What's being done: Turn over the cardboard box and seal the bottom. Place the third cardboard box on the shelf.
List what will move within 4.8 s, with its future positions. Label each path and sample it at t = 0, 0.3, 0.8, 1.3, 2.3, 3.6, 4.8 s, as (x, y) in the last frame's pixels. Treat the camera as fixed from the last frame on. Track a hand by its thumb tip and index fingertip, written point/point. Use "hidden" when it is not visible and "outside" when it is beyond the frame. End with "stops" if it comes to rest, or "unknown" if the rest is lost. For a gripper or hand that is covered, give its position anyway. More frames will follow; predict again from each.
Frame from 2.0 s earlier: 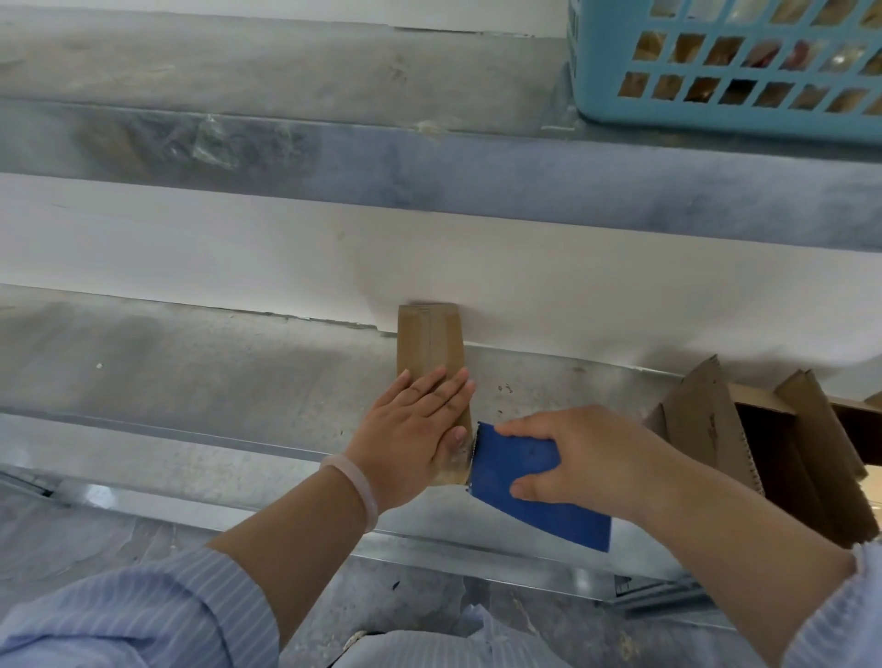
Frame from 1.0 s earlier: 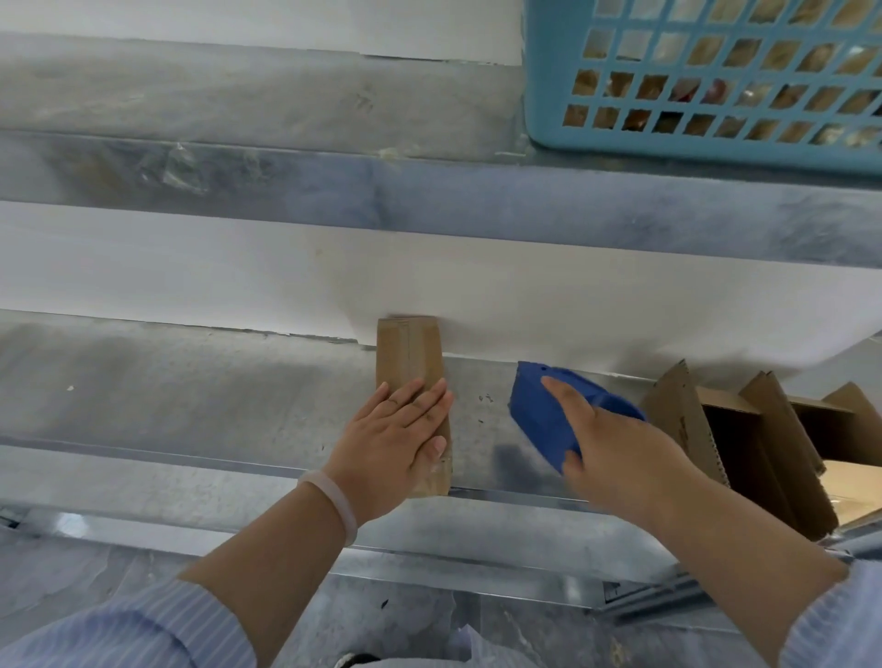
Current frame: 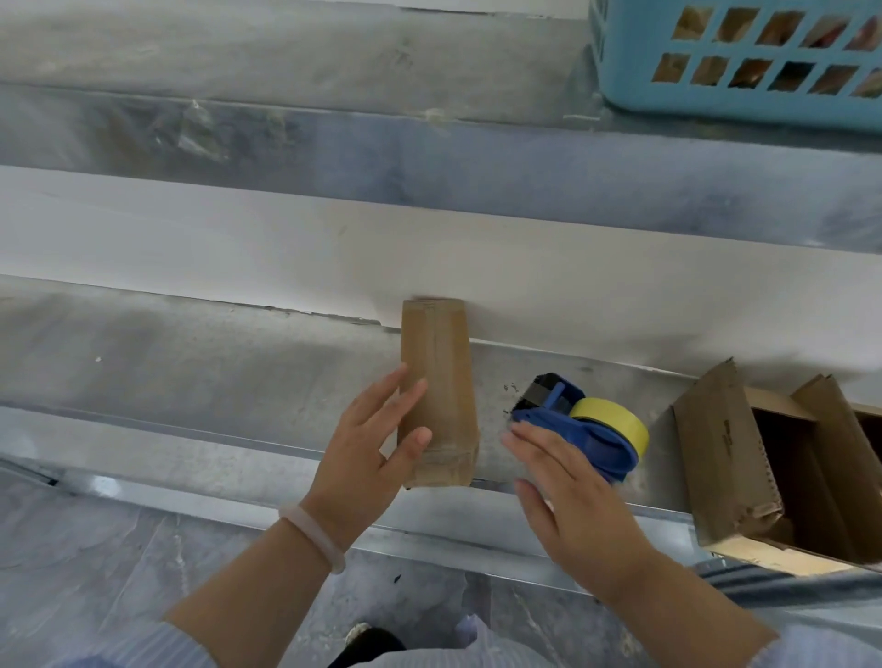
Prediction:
narrow brown cardboard box: (438, 391) (435, 389) (433, 386) (431, 385) (411, 428) (399, 398) (108, 399)
left hand: (426, 424)/(424, 381) (433, 450)/(429, 408) (428, 411)/(393, 377) (394, 406)/(398, 382) (350, 389)/(335, 351) (342, 345)/(352, 359) (59, 482)/outside
right hand: (515, 477)/(507, 431) (441, 451)/(443, 392) (447, 417)/(477, 373) (459, 408)/(474, 375) (501, 375)/(466, 394) (477, 372)/(484, 369) (262, 359)/(268, 316)

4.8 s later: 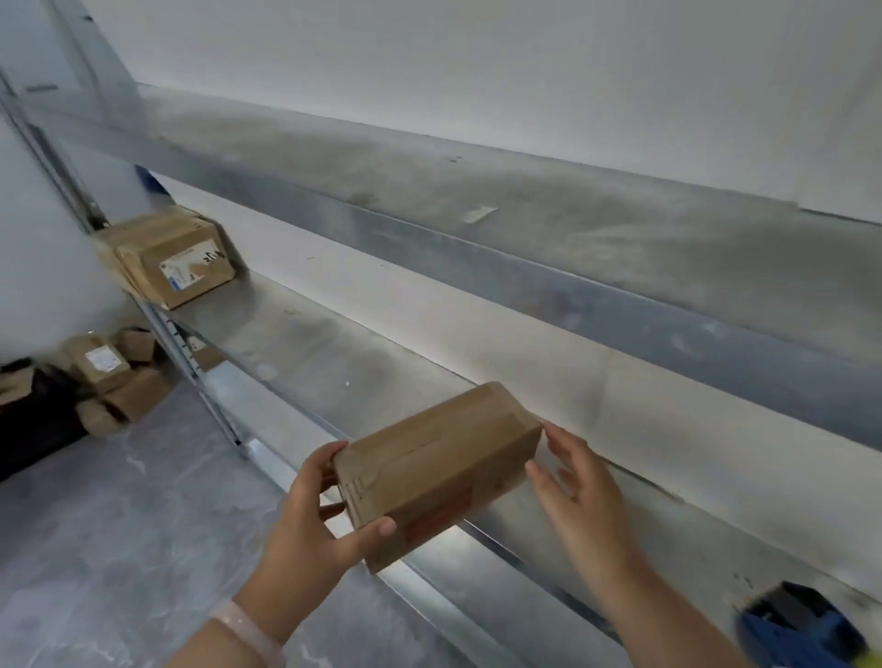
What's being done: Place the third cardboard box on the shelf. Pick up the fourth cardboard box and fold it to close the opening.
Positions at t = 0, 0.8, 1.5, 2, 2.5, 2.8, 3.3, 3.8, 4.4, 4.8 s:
narrow brown cardboard box: (438, 471) (151, 306) (166, 255) (148, 242) (150, 233) (141, 245) hidden hidden hidden hidden
left hand: (393, 531)/(350, 447) (150, 335)/(108, 312) (178, 284)/(144, 271) (164, 305)/(183, 280) (175, 295)/(193, 268) (197, 295)/(230, 280) (300, 498)/(352, 465) outside outside outside
right hand: (528, 463)/(541, 424) (214, 320)/(212, 292) (207, 273)/(218, 255) (169, 269)/(187, 254) (184, 289)/(215, 273) (209, 328)/(238, 310) (271, 559)/(363, 549) outside outside outside

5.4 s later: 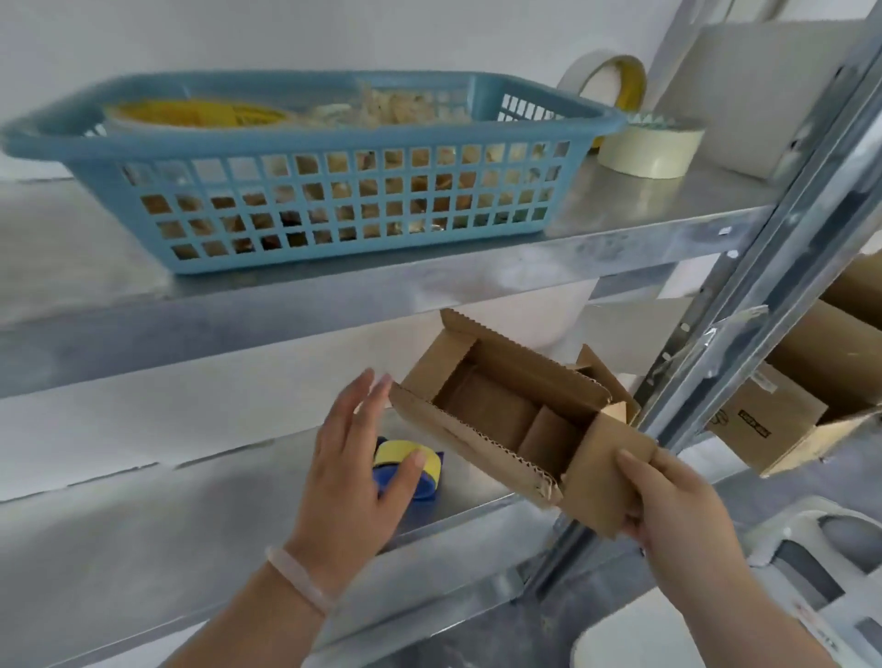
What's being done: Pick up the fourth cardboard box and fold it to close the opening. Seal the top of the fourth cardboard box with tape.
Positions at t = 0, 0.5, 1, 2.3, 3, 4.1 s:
blue tape dispenser with yellow roll: (408, 471) (408, 471) (408, 471) (408, 471) (397, 476) (430, 425)
cardboard box with torn barcode label: (510, 417) (248, 507) (206, 525) (221, 529) (268, 511) (279, 497)
left hand: (423, 450)/(390, 374) (177, 568)/(130, 499) (138, 534)/(167, 511) (194, 538)/(205, 506) (231, 523)/(239, 499) (402, 459)/(406, 462)
right hand: (616, 444)/(623, 436) (353, 465)/(343, 473) (291, 490)/(297, 464) (266, 543)/(275, 477) (405, 492)/(405, 483) (487, 400)/(470, 377)

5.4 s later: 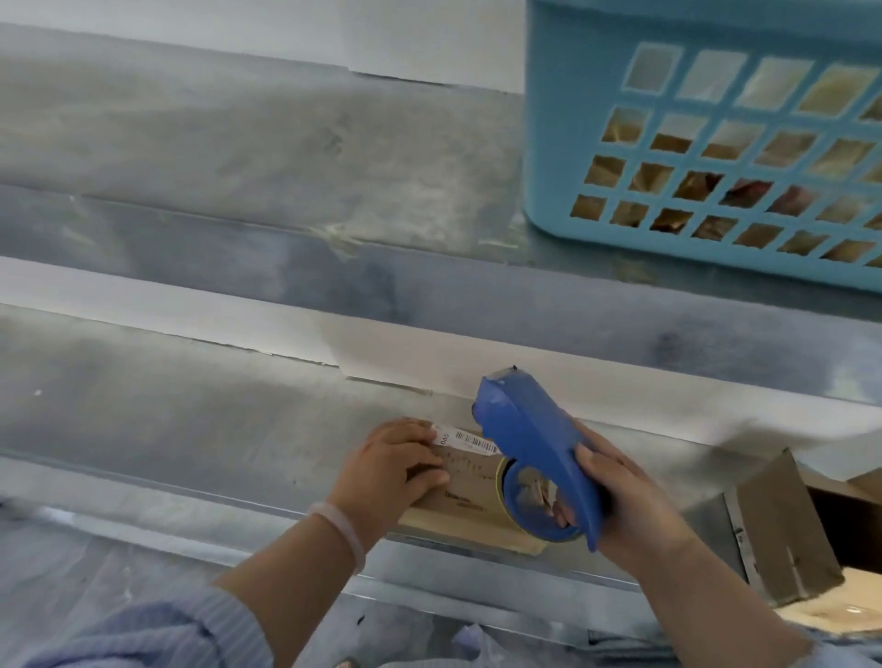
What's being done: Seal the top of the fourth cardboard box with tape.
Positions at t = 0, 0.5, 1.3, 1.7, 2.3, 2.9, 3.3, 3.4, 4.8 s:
blue tape dispenser with yellow roll: (537, 457) (496, 474) (510, 481) (506, 481) (514, 480) (500, 482) (499, 480) (497, 480) (565, 493)
cardboard box with torn barcode label: (469, 489) (443, 509) (458, 511) (458, 511) (458, 511) (458, 511) (458, 511) (458, 511) (477, 488)
left hand: (446, 472)/(442, 460) (420, 421)/(437, 431) (428, 420)/(432, 442) (420, 427)/(421, 446) (403, 434)/(412, 441) (365, 443)/(372, 449) (379, 445)/(386, 455) (384, 444)/(389, 456) (412, 428)/(399, 390)
right hand: (563, 451)/(538, 416) (511, 466)/(493, 420) (527, 479)/(503, 421) (515, 485)/(495, 426) (532, 474)/(503, 417) (501, 474)/(485, 424) (500, 477)/(482, 423) (498, 476)/(482, 424) (567, 488)/(553, 460)

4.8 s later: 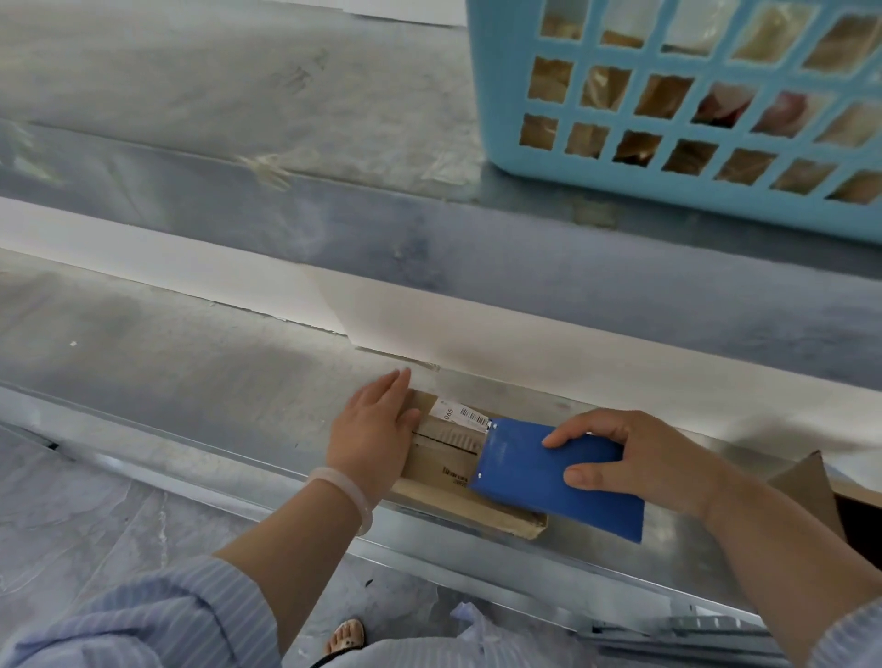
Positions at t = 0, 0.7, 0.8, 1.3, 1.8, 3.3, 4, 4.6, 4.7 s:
blue tape dispenser with yellow roll: (558, 477) (594, 487) (613, 499) (610, 498) (632, 510) (624, 545) (641, 478) (617, 478) (608, 480)
cardboard box with torn barcode label: (458, 461) (475, 469) (479, 467) (483, 471) (483, 470) (475, 470) (463, 466) (430, 461) (427, 460)
left hand: (410, 400)/(401, 362) (463, 435)/(471, 390) (466, 438)/(472, 388) (475, 495)/(482, 414) (475, 492)/(486, 417) (502, 463)/(512, 408) (500, 459)/(509, 406) (465, 433)/(473, 388) (447, 419)/(460, 383)
right hand: (560, 472)/(548, 442) (599, 485)/(587, 449) (616, 494)/(604, 459) (611, 493)/(602, 460) (633, 505)/(620, 471) (608, 531)/(602, 495) (643, 468)/(640, 414) (588, 536)/(582, 470) (567, 535)/(573, 472)

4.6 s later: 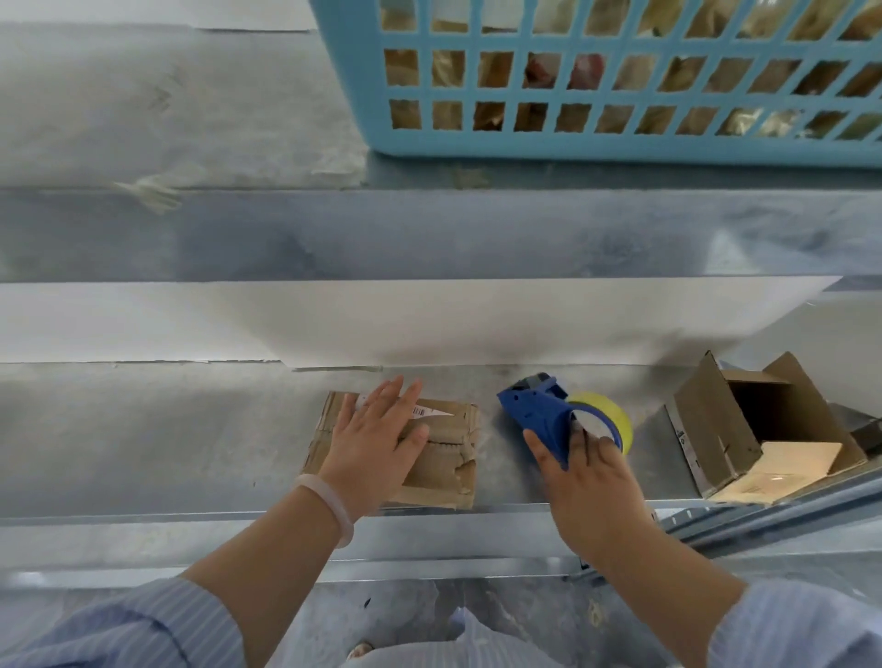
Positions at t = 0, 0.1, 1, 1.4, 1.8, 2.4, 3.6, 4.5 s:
blue tape dispenser with yellow roll: (565, 420) (558, 424) (546, 423) stops
cardboard box with torn barcode label: (394, 449) (394, 448) (385, 454) (385, 454) (383, 453) (385, 450) (365, 448) (376, 437)
left hand: (422, 419)/(420, 376) (402, 411)/(406, 374) (389, 490)/(388, 403) (393, 488)/(390, 405) (390, 485)/(387, 401) (365, 426)/(332, 375) (316, 475)/(330, 409) (383, 521)/(364, 478)
right hand: (553, 479)/(534, 423) (536, 485)/(527, 427) (468, 455)/(468, 468) (462, 453)/(459, 468) (466, 455)/(472, 453) (405, 425)/(447, 415) (389, 489)/(409, 439) (538, 451)/(549, 382)

